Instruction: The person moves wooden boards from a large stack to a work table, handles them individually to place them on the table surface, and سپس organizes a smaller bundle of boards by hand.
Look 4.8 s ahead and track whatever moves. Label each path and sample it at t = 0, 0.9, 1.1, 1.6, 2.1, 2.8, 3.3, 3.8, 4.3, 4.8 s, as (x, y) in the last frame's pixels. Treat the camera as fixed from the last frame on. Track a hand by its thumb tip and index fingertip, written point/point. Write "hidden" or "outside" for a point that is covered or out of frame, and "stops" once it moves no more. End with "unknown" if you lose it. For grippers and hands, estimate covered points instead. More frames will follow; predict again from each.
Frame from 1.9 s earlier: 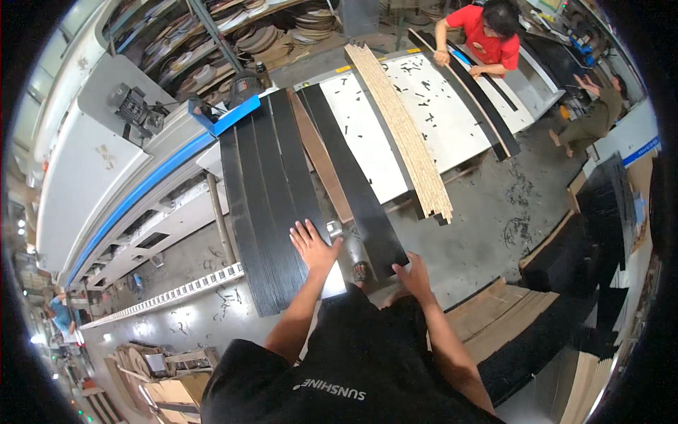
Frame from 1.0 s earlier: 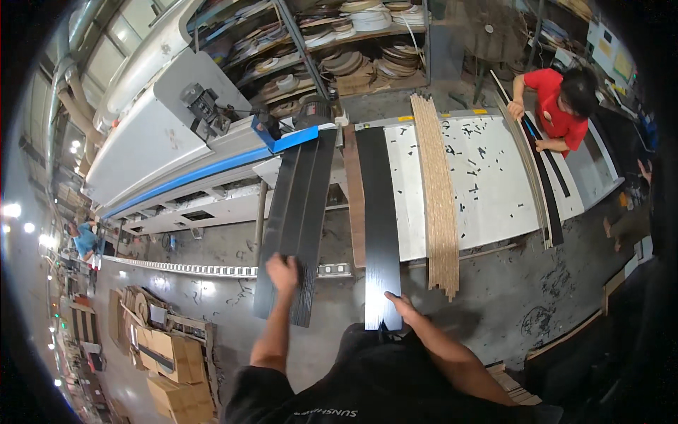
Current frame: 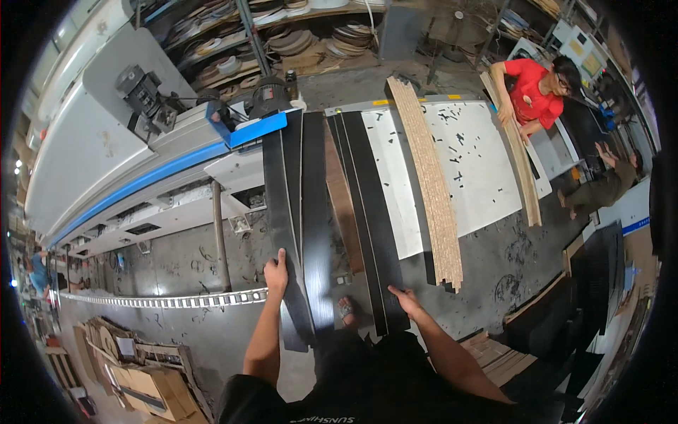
bundle of black laminated boards: (369, 214) (363, 213) (373, 212) (367, 219) (379, 222) (386, 225) (388, 219) (380, 216) (374, 187) (396, 186)
set of three black laminated boards: (299, 217) (339, 209) (354, 210) (369, 219) (387, 221) (393, 223) (393, 217) (392, 211) (393, 184) hidden
left hand: (282, 248)/(279, 263) (354, 250)/(335, 254) (368, 254)/(342, 243) (362, 245)/(346, 241) (374, 236)/(363, 241) (390, 272)/(374, 267) (388, 263)/(379, 255) (383, 273)/(372, 262) (374, 222)/(362, 217) (387, 217)/(371, 205)
right hand: (389, 287)/(397, 287) (389, 281)/(397, 286) (391, 282)/(396, 283) (395, 278)/(393, 285) (407, 275)/(399, 285) (396, 291)/(398, 284) (391, 298)/(398, 285) (388, 309)/(393, 293) (393, 261)/(385, 259) (417, 279)/(434, 263)

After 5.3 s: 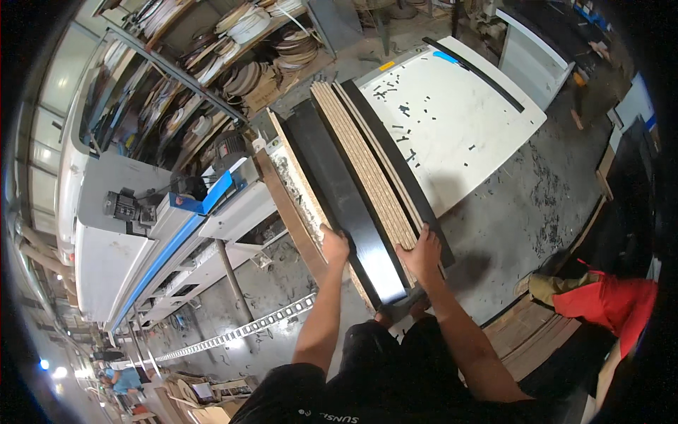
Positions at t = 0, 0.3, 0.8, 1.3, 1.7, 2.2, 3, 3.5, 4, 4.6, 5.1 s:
bundle of black laminated boards: (341, 201) (340, 197) (342, 193) (328, 195) (324, 183) stops
thick bundle of boards with raw chipboard edges: (376, 180) (376, 176) (379, 172) (357, 178) (356, 176) (355, 172) (428, 133) (427, 144) (420, 138) (419, 125) (419, 133)
left hand: (340, 232)/(324, 227) (341, 232)/(327, 228) (344, 233)/(327, 227) (346, 225)/(320, 219) (381, 173)/(337, 177) (373, 154)/(334, 143) (444, 111)/(406, 103) (338, 61)/(338, 69) (357, 43)/(372, 55) (359, 44)/(374, 54) (362, 45)/(377, 53)
right hand: (400, 247)/(430, 224) (404, 243)/(424, 227) (403, 246)/(425, 218) (381, 256)/(409, 217) (383, 258)/(408, 220) (396, 250)/(416, 216) (488, 192)/(496, 158) (540, 201)/(552, 209) (548, 215)/(537, 219) (503, 157)/(530, 140) (447, 155)/(463, 119)

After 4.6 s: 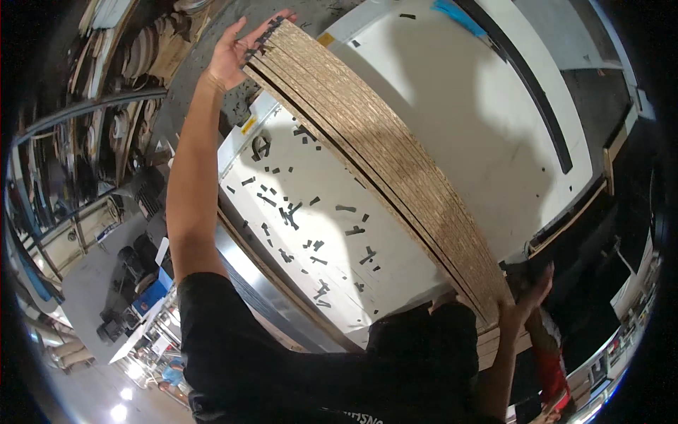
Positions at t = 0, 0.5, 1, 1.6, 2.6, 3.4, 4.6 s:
bundle of black laminated boards: (262, 286) (262, 286) (262, 286) (262, 286) (262, 286) (262, 286) (276, 280)
thick bundle of boards with raw chipboard edges: (387, 159) (386, 162) (385, 163) (405, 172) (405, 171) (413, 163) (444, 246)
left hand: (240, 19)/(283, 19) (247, 19)/(288, 21) (286, 11)/(298, 26) outside/(290, 12) outside (398, 329)/(392, 324) (326, 330)/(322, 321)
right hand: (497, 291)/(548, 266) (424, 246)/(466, 205) (422, 245)/(466, 207) (425, 247)/(467, 203) (426, 241)/(469, 201) (426, 217)/(466, 183) (333, 330)/(336, 315)

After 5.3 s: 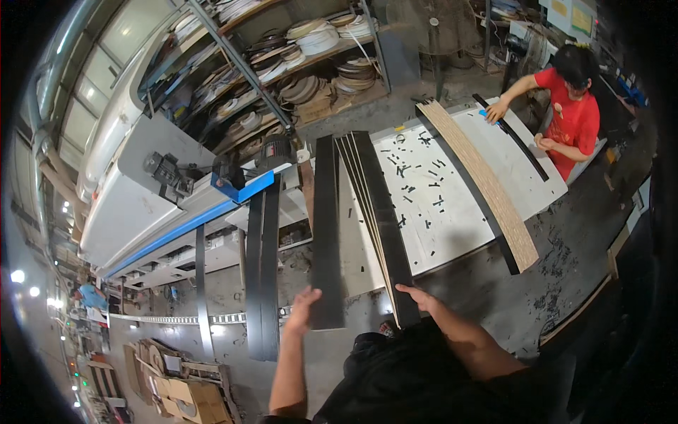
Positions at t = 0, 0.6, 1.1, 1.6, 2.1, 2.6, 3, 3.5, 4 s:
bundle of black laminated boards: (379, 223) (399, 219) (388, 219) (393, 220) (398, 222) (394, 209) stops
set of three black laminated boards: (262, 265) (262, 265) (262, 265) (262, 265) (262, 265) (262, 265) (262, 265) (287, 262) (292, 258)
left hand: (318, 293)/(312, 288) (313, 270)/(315, 272) (408, 298)/(393, 301) (409, 299)/(398, 301) (407, 295)/(398, 292) (410, 297)/(406, 296) (290, 261)/(288, 263) (266, 267)/(265, 278) (280, 264)/(278, 276)
right hand: (397, 285)/(391, 293) (423, 280)/(416, 290) (423, 274)/(406, 289) (415, 280)/(398, 294) (414, 285)/(409, 290) (408, 287)/(426, 277) (412, 285)/(432, 271) stops

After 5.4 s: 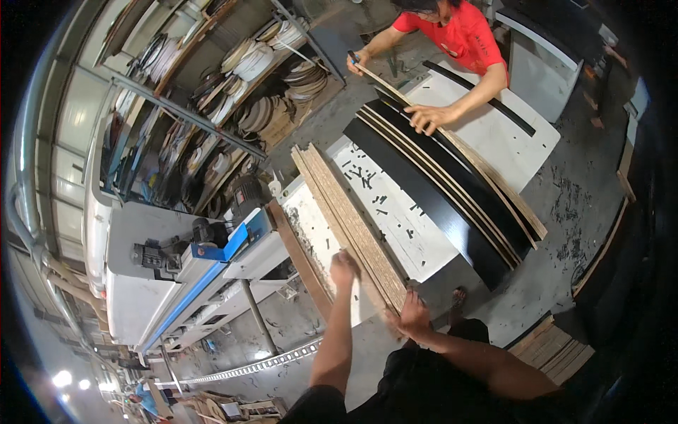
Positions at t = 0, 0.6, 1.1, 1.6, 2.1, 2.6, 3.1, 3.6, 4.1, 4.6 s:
bundle of black laminated boards: (356, 231) (353, 236) (362, 248) stops
set of three black laminated boards: (339, 238) (343, 241) (351, 245) hidden hidden hidden hidden hidden hidden hidden
single long black board: (440, 132) (429, 152) (402, 193) (225, 303) (186, 416) outside outside outside outside outside
left hand: (342, 250)/(346, 255) (376, 254)/(342, 257) (416, 283)/(390, 280) (364, 360)/(337, 334) outside outside outside outside outside (255, 407)/(258, 405)
right hand: (387, 310)/(411, 287) (470, 218)/(480, 186) (470, 255)/(471, 247) (372, 376)/(377, 361) (284, 421)/(279, 413) (258, 412)/(257, 409) (226, 418)/(226, 416) (264, 380)/(267, 378) (257, 401)/(261, 399) (302, 407)/(305, 407)

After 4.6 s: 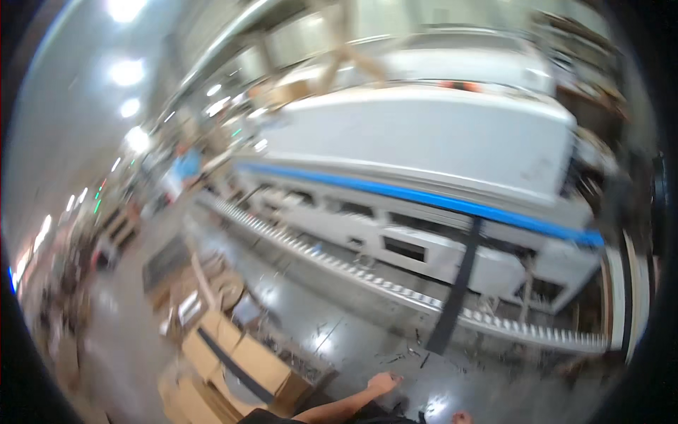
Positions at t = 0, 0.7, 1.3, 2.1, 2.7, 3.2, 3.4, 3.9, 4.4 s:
left hand: (403, 378)/(394, 377) (531, 411)/(533, 407) unknown
right hand: (458, 414)/(455, 415) (524, 414)/(522, 412) unknown

